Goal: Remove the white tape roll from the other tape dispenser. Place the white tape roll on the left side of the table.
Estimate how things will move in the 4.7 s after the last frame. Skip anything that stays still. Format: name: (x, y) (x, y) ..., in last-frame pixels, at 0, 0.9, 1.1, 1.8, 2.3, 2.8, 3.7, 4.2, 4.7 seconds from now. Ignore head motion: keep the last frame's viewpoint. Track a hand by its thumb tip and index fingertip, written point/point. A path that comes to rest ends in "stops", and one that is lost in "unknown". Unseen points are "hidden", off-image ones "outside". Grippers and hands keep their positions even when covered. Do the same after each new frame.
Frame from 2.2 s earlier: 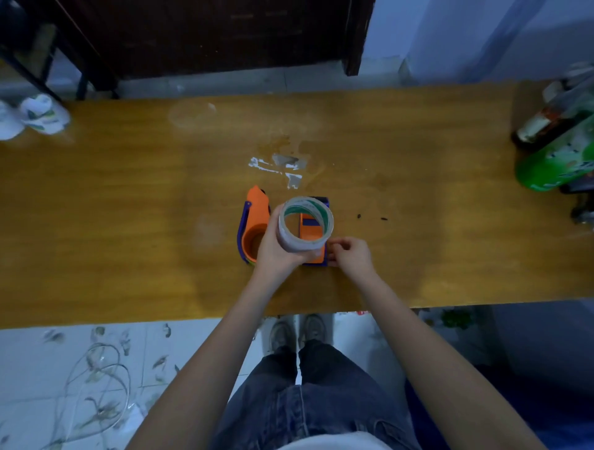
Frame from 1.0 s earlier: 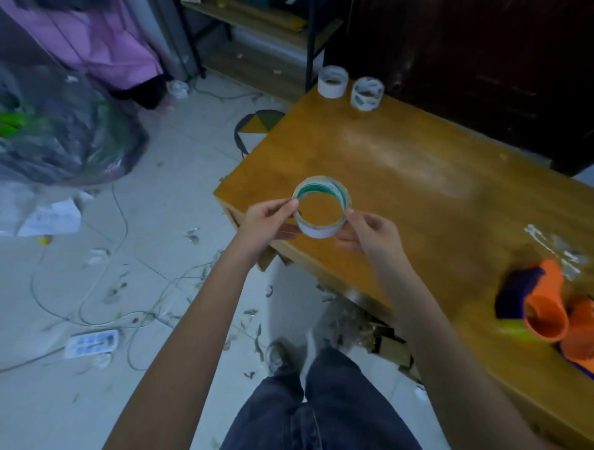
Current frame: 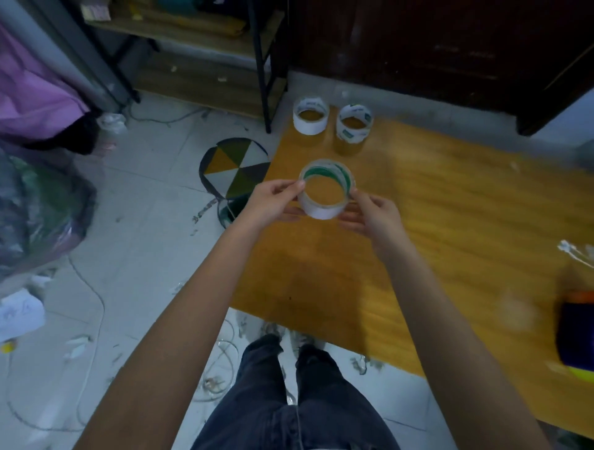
white tape roll with green core: (325, 189) (329, 180) (331, 172) (344, 147) (351, 123) (355, 127) stops
white tape roll with printed logos: (354, 123) (353, 122) (354, 125) (384, 157) (393, 180) (453, 245) outside outside outside
left hand: (304, 180)/(300, 181) (316, 164)/(309, 166) (321, 155)/(321, 159) (353, 166)/(346, 137) (380, 141)/(368, 123) (436, 222)/(438, 223) outside outside outside
right hand: (352, 187)/(345, 196) (357, 143)/(355, 118) (358, 142)/(359, 128) (379, 177)/(377, 169) (389, 203)/(386, 191) (453, 278)/(486, 279) outside outside outside

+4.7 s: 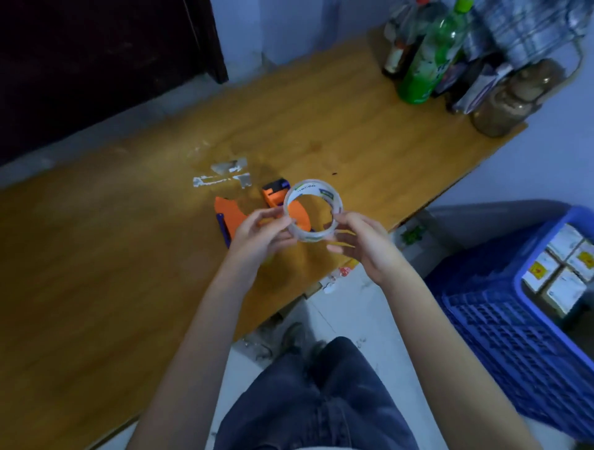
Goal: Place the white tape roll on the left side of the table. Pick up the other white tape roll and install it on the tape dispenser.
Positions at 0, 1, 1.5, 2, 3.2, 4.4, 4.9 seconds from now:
white tape roll with printed logos: (313, 211) (319, 167) (310, 176) (323, 177) (320, 193) (327, 185) (336, 191)
orange and blue tape dispenser: (286, 204) (286, 210) (288, 210) (305, 202) (308, 183) (326, 185) (328, 192)
left hand: (289, 219)/(288, 214) (302, 194)/(272, 203) (302, 196)/(292, 209) (290, 200)/(301, 207) (298, 190)/(307, 187) (336, 197)/(311, 161) (327, 176)/(321, 172)
right hand: (332, 217)/(327, 216) (340, 166)/(327, 176) (329, 177)/(319, 189) (345, 173)/(336, 172) (329, 175)/(329, 167) (326, 183)/(311, 193) (338, 186)/(323, 199)

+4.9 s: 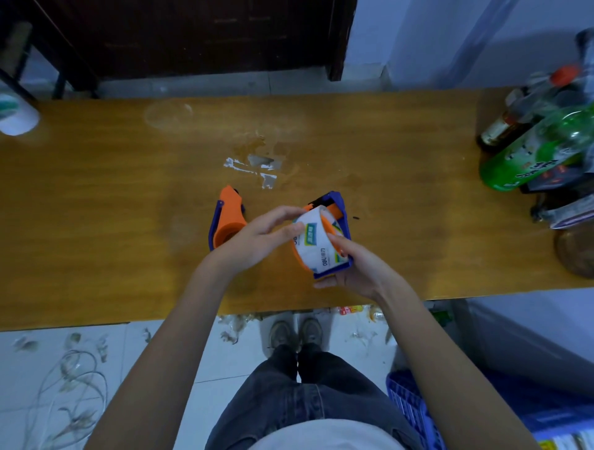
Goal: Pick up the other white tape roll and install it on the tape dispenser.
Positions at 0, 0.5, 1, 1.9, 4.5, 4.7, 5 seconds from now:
white tape roll with printed logos: (317, 240) (327, 226) (329, 232) (319, 273) (332, 247) (320, 248) (298, 242)
orange and blue tape dispenser: (327, 234) (336, 227) (336, 231) (314, 248) (311, 232) (304, 228) (293, 223)
left hand: (306, 223)/(313, 213) (331, 247)/(319, 207) (322, 228)/(323, 217) (276, 189)/(280, 198) (304, 232)/(309, 228) (294, 227)/(294, 223) (282, 224)/(264, 205)
right hand: (324, 236)/(306, 240) (330, 228)/(312, 225) (329, 235)/(313, 237) (307, 270)/(297, 251) unknown

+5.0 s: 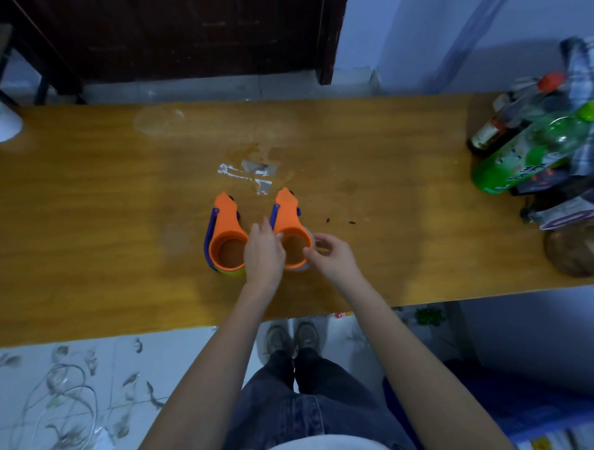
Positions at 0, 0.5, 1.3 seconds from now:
left hand: (279, 231)/(261, 211) (283, 233)/(271, 226) (263, 271)/(265, 262)
right hand: (303, 249)/(311, 237) (310, 247)/(308, 247) (321, 249)/(324, 252)

